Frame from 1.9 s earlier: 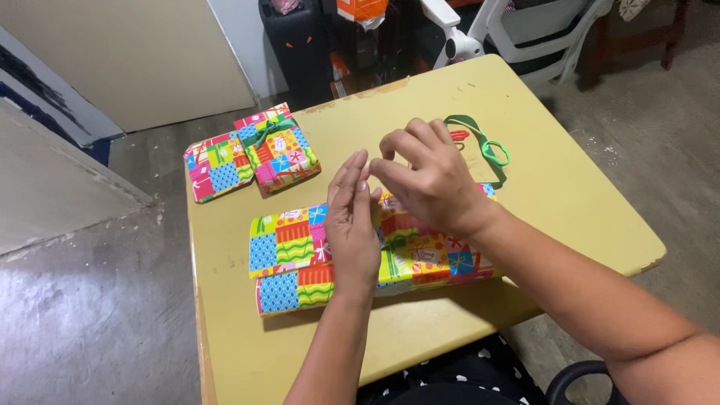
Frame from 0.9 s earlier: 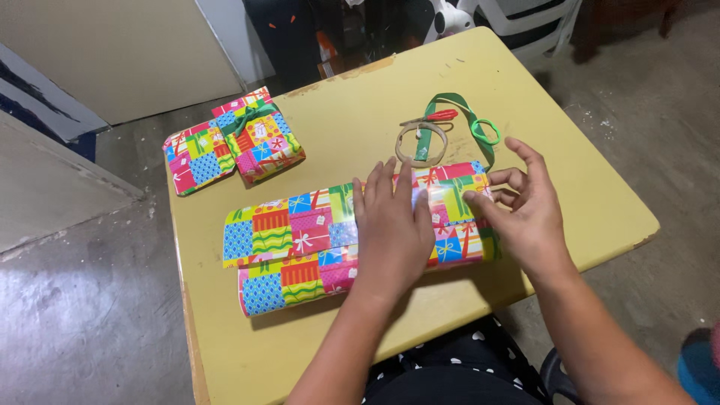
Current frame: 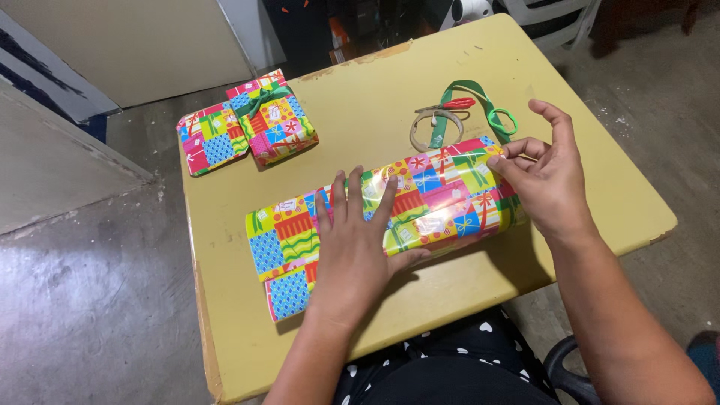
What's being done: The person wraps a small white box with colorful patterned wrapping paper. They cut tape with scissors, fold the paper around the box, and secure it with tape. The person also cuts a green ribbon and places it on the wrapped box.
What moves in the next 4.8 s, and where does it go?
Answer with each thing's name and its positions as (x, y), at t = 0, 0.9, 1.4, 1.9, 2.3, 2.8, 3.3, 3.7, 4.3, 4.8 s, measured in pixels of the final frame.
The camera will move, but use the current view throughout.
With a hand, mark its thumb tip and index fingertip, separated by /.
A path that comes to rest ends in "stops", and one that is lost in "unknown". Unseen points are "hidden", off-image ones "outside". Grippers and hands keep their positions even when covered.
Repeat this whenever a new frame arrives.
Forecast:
roll of clear tape: (436, 129) (436, 129) (436, 129) (436, 129) (436, 129) (436, 129) (436, 129) (437, 133) (436, 127) (431, 105)
red-handled scissors: (450, 105) (450, 105) (450, 105) (450, 105) (450, 105) (450, 105) (455, 103) (456, 107) (455, 102) (451, 78)
left hand: (429, 256)/(390, 180) (417, 256)/(355, 167) (402, 242)/(359, 168) (395, 236)/(360, 170) (420, 251)/(359, 169) (432, 257)/(365, 167) (421, 115)/(411, 100) (433, 105)/(412, 111) (434, 101)/(417, 105) (429, 82)/(422, 79)
right hand: (496, 161)/(532, 108) (404, 215)/(406, 215) (402, 222)/(408, 217) (389, 232)/(406, 225) (405, 221)/(436, 203) (424, 210)/(448, 189) (481, 114)/(475, 94) (468, 119)/(462, 102) (468, 106)/(471, 104) (458, 101)/(471, 68)

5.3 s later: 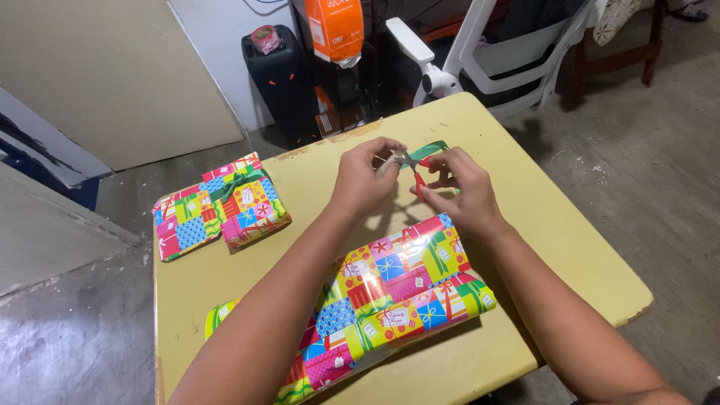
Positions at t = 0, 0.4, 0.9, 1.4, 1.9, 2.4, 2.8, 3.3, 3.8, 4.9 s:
roll of clear tape: (394, 166) (384, 172) (424, 192) (427, 180) (437, 183) (437, 187) (427, 187) (403, 184) (388, 201) (399, 208)
red-handled scissors: (415, 168) (450, 152) (446, 150) (440, 160) (457, 147) (441, 166) (441, 166) (438, 161) (419, 183) (435, 203)
left hand: (398, 161)/(400, 146) (386, 157)/(385, 156) (418, 160)/(423, 158) (405, 159)/(415, 159) (415, 165)/(415, 149) (397, 139)/(391, 125) (393, 138)/(381, 111) (394, 164)/(379, 97) (388, 184)/(408, 112) (395, 188)/(385, 92)
right hand: (416, 189)/(426, 163) (444, 164)/(437, 156) (448, 160)/(433, 159) (435, 172)/(442, 162) (452, 157)/(447, 148) (441, 176)/(445, 160) (441, 177)/(445, 164) (434, 178)/(435, 163) (435, 202)/(428, 190) (460, 214)/(444, 205)

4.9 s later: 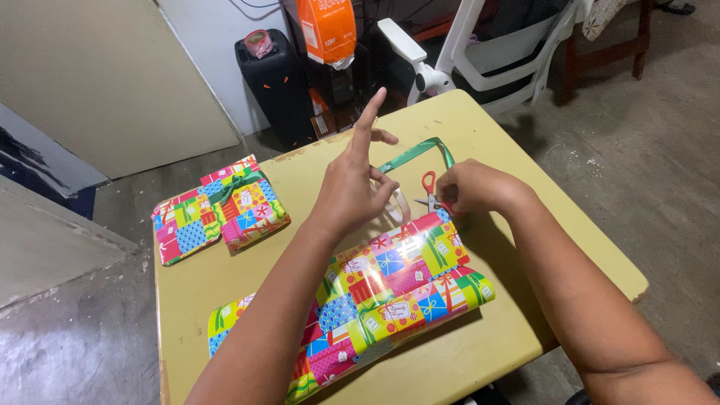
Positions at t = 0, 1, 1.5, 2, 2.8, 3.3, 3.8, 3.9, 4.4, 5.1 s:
long package in colorful wrapping paper: (357, 300) (357, 300) (357, 300) (357, 300) (357, 300) (347, 318) stops
roll of clear tape: (395, 205) (398, 206) (394, 199) (407, 184) (419, 193) stops
red-handled scissors: (431, 199) (405, 163) (403, 173) (443, 171) (454, 194) stops
left hand: (391, 186)/(377, 93) (389, 183)/(358, 89) (391, 179)/(323, 92) (413, 159)/(348, 102) (406, 229)/(340, 159) (441, 333)/(415, 272) (434, 329)/(414, 271) stops
right hand: (456, 210)/(440, 202) (429, 177)/(433, 170) (433, 187)/(436, 179) (459, 191)/(463, 184) (450, 199)/(445, 199) (472, 257)/(473, 238) (474, 251)/(504, 217) (476, 252)/(488, 230) (451, 272)/(452, 274) (440, 277)/(448, 274)

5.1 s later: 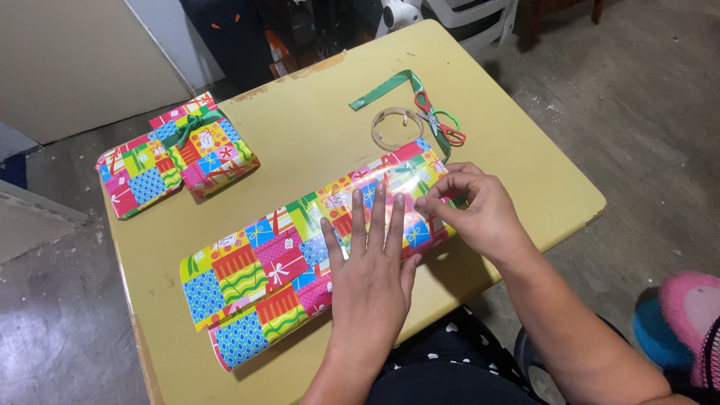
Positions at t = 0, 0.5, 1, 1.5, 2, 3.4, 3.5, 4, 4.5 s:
long package in colorful wrapping paper: (324, 254) (325, 254) (326, 254) (326, 254) (324, 253) (340, 233) stops
roll of clear tape: (397, 128) (397, 128) (397, 128) (397, 128) (397, 128) hidden hidden (392, 125) (387, 107)
red-handled scissors: (434, 119) (434, 119) (434, 119) (434, 119) (434, 119) (434, 91) (437, 90) (445, 116) (443, 126)
left hand: (419, 255)/(397, 194) (417, 257)/(405, 201) (420, 257)/(403, 202) (420, 254)/(401, 203) (423, 255)/(393, 199) (423, 143)/(412, 108) (417, 128)/(411, 107) (386, 91)/(385, 90) (372, 68)/(369, 68)
right hand: (422, 206)/(430, 203) (418, 208)/(430, 200) (417, 208)/(439, 184) (432, 195)/(451, 168) (439, 188)/(455, 162) (451, 132)/(428, 98) (456, 132)/(427, 107) (455, 132)/(461, 107) (458, 130)/(460, 124)

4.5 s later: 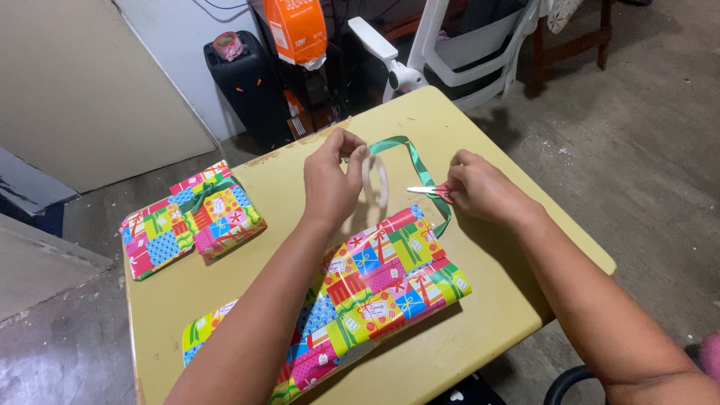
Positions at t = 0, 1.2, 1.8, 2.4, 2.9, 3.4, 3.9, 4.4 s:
roll of clear tape: (376, 183) (380, 194) (381, 196) (384, 201) (387, 203) (388, 203) (390, 203) (384, 209)
red-handled scissors: (436, 190) (415, 181) (415, 183) (417, 181) (419, 184) (425, 196) (431, 199) (425, 208)
left hand: (361, 148)/(358, 147) (375, 166)/(378, 150) (382, 177)/(381, 151) (388, 174)/(373, 140) (385, 168)/(374, 139) (393, 181)/(378, 142) (409, 180)/(392, 135) (366, 230)/(379, 191)
right hand: (451, 194)/(453, 188) (426, 195)/(427, 197) (427, 196)/(432, 198) (429, 199)/(440, 184) (428, 198)/(442, 183) (431, 207)/(434, 198) (446, 209)/(446, 201) (410, 187)/(389, 192)

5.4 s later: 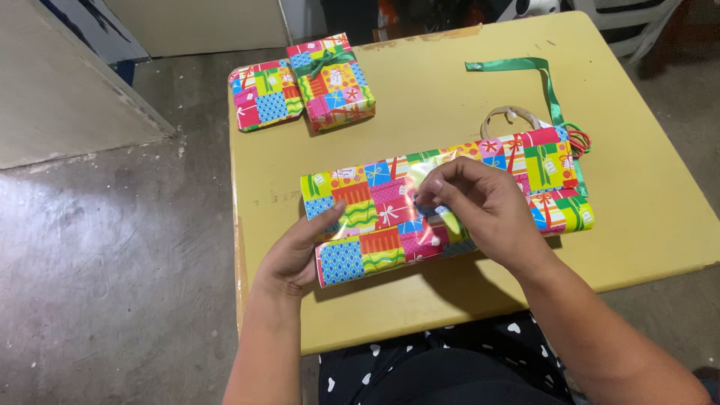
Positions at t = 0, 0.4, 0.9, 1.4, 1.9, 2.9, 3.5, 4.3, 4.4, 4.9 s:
long package in colorful wrapping paper: (444, 207) (447, 205) (450, 206) (450, 204) (447, 205) (423, 208) (427, 222) (443, 249) (445, 250) (448, 246)
left hand: (339, 207)/(353, 186) (334, 208)/(354, 192) (338, 209)/(359, 195) (339, 207)/(360, 193) (332, 209)/(352, 194) (406, 243)/(407, 250) (371, 206)/(356, 185) (373, 189)/(387, 196) (368, 182)/(385, 188) (364, 154)/(374, 167)
right hand: (437, 185)/(427, 192) (414, 211)/(411, 213) (413, 217)/(418, 216) (406, 223)/(421, 221) (421, 219)/(453, 215) (451, 203)/(460, 164) (455, 168)/(442, 148) (448, 159)/(424, 165) (443, 152)/(420, 158) (416, 136)/(400, 162)

